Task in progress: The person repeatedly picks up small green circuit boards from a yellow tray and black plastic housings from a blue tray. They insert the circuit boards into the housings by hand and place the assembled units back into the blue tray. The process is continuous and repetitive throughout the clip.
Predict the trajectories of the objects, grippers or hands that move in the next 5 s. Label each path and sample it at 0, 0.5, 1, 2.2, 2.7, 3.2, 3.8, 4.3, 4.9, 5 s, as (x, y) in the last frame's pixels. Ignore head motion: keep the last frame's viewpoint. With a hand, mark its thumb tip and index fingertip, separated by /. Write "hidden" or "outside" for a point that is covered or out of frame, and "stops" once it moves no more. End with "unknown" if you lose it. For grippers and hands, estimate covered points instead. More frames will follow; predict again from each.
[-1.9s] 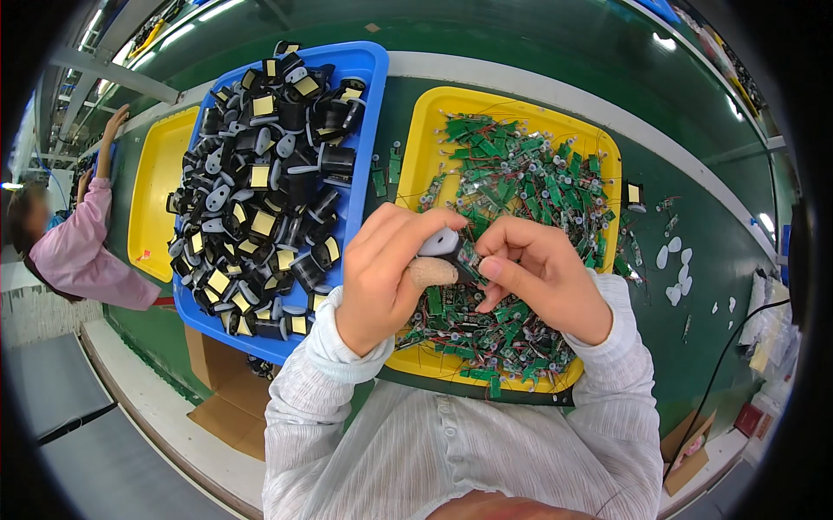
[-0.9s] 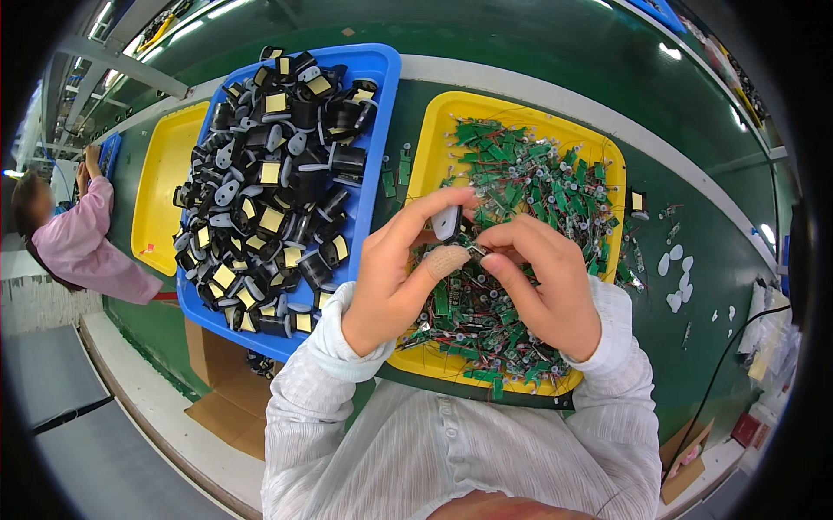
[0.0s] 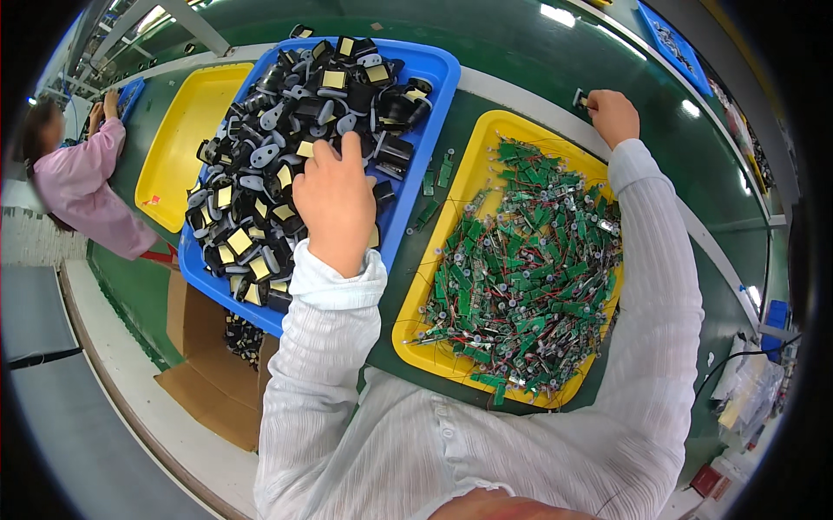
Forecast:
black plastic housing with grey cap: (583, 101) (309, 35) stops
black plastic housing with grey cap: (346, 133) (426, 177) (494, 221) (555, 226) (558, 228) (556, 236) (571, 240) (559, 242) (556, 263) (552, 261)
small green circuit board with wires: hidden hidden (535, 223) (529, 257) (527, 261) (520, 267) (520, 267) (515, 268) (539, 282) (540, 280)
left hand: (365, 180)/(348, 155) (442, 176)/(412, 156) (464, 203)/(458, 209) (517, 267)/(511, 230) (513, 266)/(510, 234) (506, 269)/(509, 244) (511, 259)/(526, 242) (506, 271)/(515, 242) (505, 277)/(520, 220) (505, 278)/(517, 219)
right hand: (594, 111)/(590, 102) (483, 253)/(471, 241) (544, 227)/(535, 206) (522, 263)/(537, 258) (517, 269)/(528, 264) (511, 279)/(522, 269) (517, 274)/(521, 265) (519, 277)/(526, 262) (540, 294)/(544, 274) (540, 287)/(546, 268)

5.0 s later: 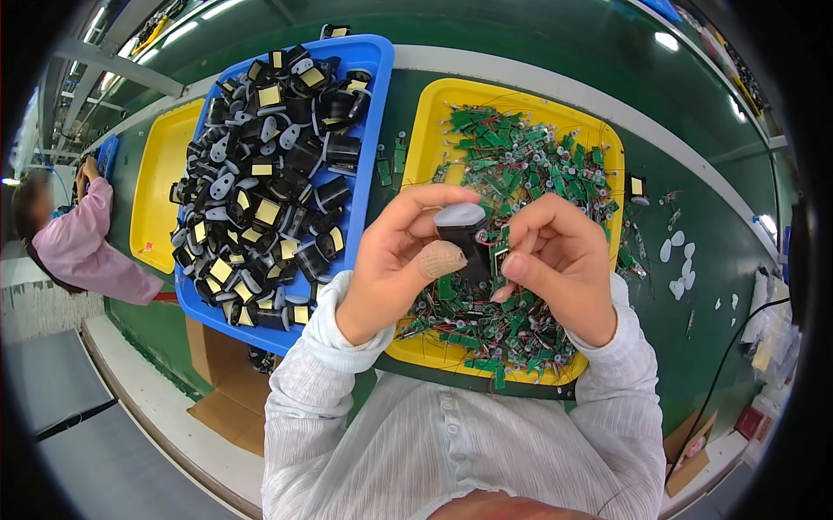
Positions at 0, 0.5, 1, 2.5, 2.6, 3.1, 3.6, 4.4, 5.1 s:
black plastic housing with grey cap: (463, 240) (461, 235) (476, 239) (399, 94) (476, 42) stops
black plastic housing with grey cap: hidden hidden hidden hidden hidden (285, 137) (351, 136) (450, 215) (472, 199)
left hand: (460, 259)/(463, 192) (469, 257)/(459, 193) (473, 260)/(478, 198) (367, 164)/(342, 114) (328, 154)/(312, 122) (305, 160)/(295, 148) (366, 162)/(343, 134) (478, 231)/(473, 201) (460, 237)/(462, 199)
right hand: (500, 263)/(506, 240) (498, 256)/(501, 237) (489, 269)/(501, 267) (471, 112)/(471, 96) (507, 60)/(507, 49) (504, 79)/(501, 60) (478, 215)/(486, 203) (487, 217)/(482, 198) (504, 245)/(494, 223)

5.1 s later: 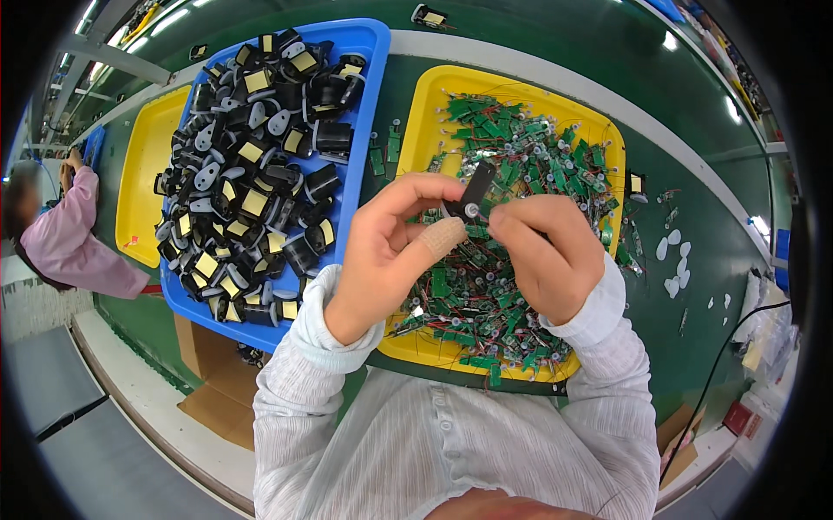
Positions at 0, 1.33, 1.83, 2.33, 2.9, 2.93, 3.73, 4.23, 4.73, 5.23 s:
black plastic housing with grey cap: (472, 192) (466, 188) (457, 183) (459, 182) (479, 207) (481, 207) (471, 197) (460, 228) (468, 232) (462, 235)
small green circuit board with wires: (489, 214) (477, 227) (476, 227) (476, 226) (477, 228) (477, 228) (477, 232) (500, 237) (500, 236) (488, 251)
left hand: (459, 233)/(462, 192) (457, 236)/(451, 199) (461, 234)/(448, 199) (458, 232)/(448, 197) (457, 243)/(459, 214) (460, 245)/(462, 216) (460, 235)/(454, 196) (442, 227)/(455, 181) (458, 237)/(468, 191) (459, 243)/(463, 198)
right hand: (504, 241)/(497, 219) (480, 247)/(486, 214) (484, 245)/(484, 214) (486, 241)/(486, 212) (470, 256)/(479, 233) (470, 254)/(479, 234) (485, 243)/(486, 222) (506, 253)/(507, 226) (504, 251)/(506, 220) (487, 264)/(488, 253)

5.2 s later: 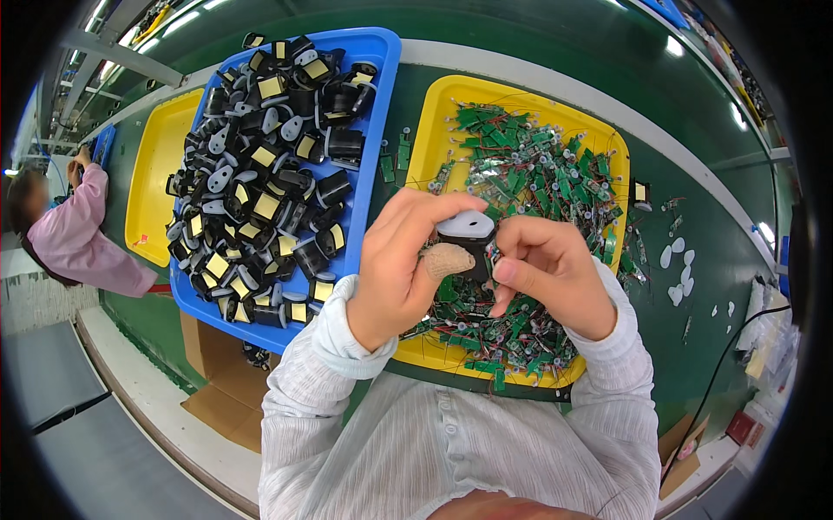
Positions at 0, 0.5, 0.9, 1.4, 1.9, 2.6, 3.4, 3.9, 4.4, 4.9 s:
black plastic housing with grey cap: (469, 240) (465, 208) (469, 217) (452, 238) (534, 33) (284, 29) stops
black plastic housing with grey cap: hidden hidden hidden hidden hidden (254, 123) (442, 177) (489, 214) (488, 207) (485, 215)
small green circuit board with wires: (493, 257) (484, 238) (481, 249) hidden hidden hidden hidden hidden hidden hidden
small green circuit board with wires: hidden hidden hidden hidden hidden hidden (501, 235) (510, 240) (510, 253) (492, 253)
left hand: (465, 249)/(470, 205) (476, 244)/(478, 165) (469, 265)/(482, 174) (476, 270)/(484, 201) (292, 127)/(259, 107) (277, 120)/(248, 123) (443, 215)/(437, 176) (484, 260)/(478, 209) (484, 256)/(481, 217) (466, 250)/(469, 221)
right hand: (492, 270)/(494, 260) (481, 250)/(497, 245) (484, 263)/(497, 257) (488, 261)/(488, 246) (555, 52)/(552, 42) (519, 190)/(518, 174) (492, 259)/(509, 231) (495, 246)/(501, 238) (492, 254)/(501, 247) (487, 260)/(491, 242)

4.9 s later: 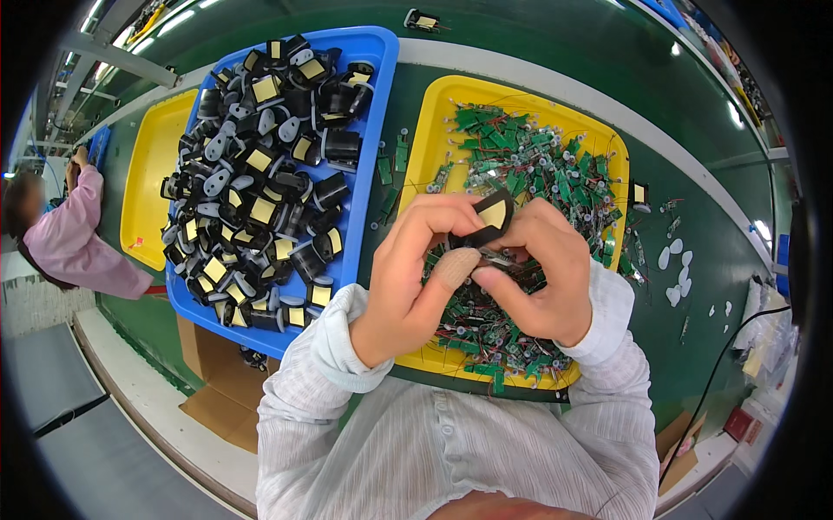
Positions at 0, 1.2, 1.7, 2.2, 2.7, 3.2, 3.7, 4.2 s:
black plastic housing with grey cap: (485, 220) (470, 219) (470, 228) (479, 234) (481, 229) (477, 213) (450, 216) (533, 45)
small green circuit board with wires: (492, 259) (478, 241) (494, 233) (496, 239) (489, 243) (485, 233) (485, 232) hidden
left hand: (466, 255)/(469, 227) (473, 260)/(447, 193) (465, 245)/(459, 173) (473, 252)/(474, 180) (479, 257)/(477, 177) (461, 242)/(477, 169) (473, 242)/(468, 175) (291, 121)/(253, 105)
right hand: (487, 265)/(491, 247) (498, 253)/(490, 236) (506, 249)/(504, 233) (506, 240)/(507, 231) (493, 249)/(492, 240) (493, 249)/(503, 236) (487, 245)/(485, 225) (544, 57)/(547, 52)

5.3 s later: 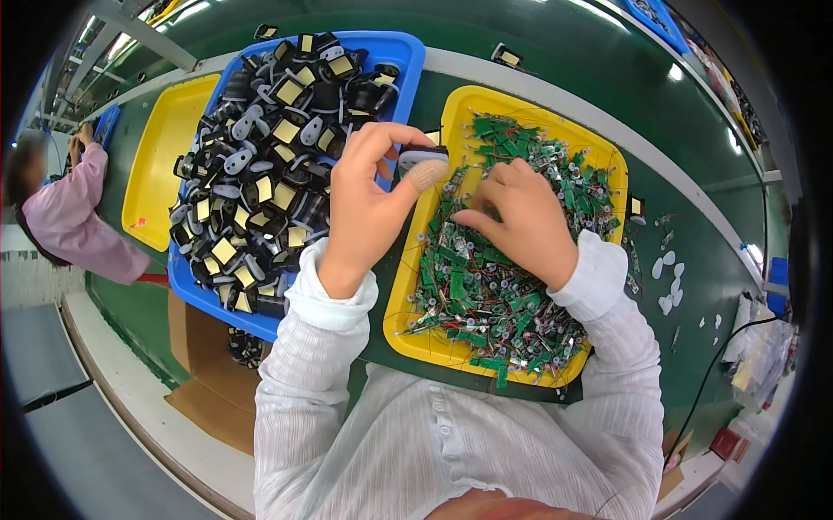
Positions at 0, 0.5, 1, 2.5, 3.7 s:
black plastic housing with grey cap: (423, 155) (472, 191) (504, 208) (512, 213) (506, 213)
small green circuit board with wires: hidden (516, 208) (516, 233) (502, 247) (506, 251)
left hand: (436, 170)/(422, 149) (470, 208)/(470, 179) (486, 237)/(495, 205) (491, 244)/(503, 216) (491, 252)/(493, 217)
right hand: (467, 220)/(485, 211) (521, 214)/(522, 217) (512, 241)/(525, 228) (503, 250)/(511, 238) (510, 256)/(512, 230)

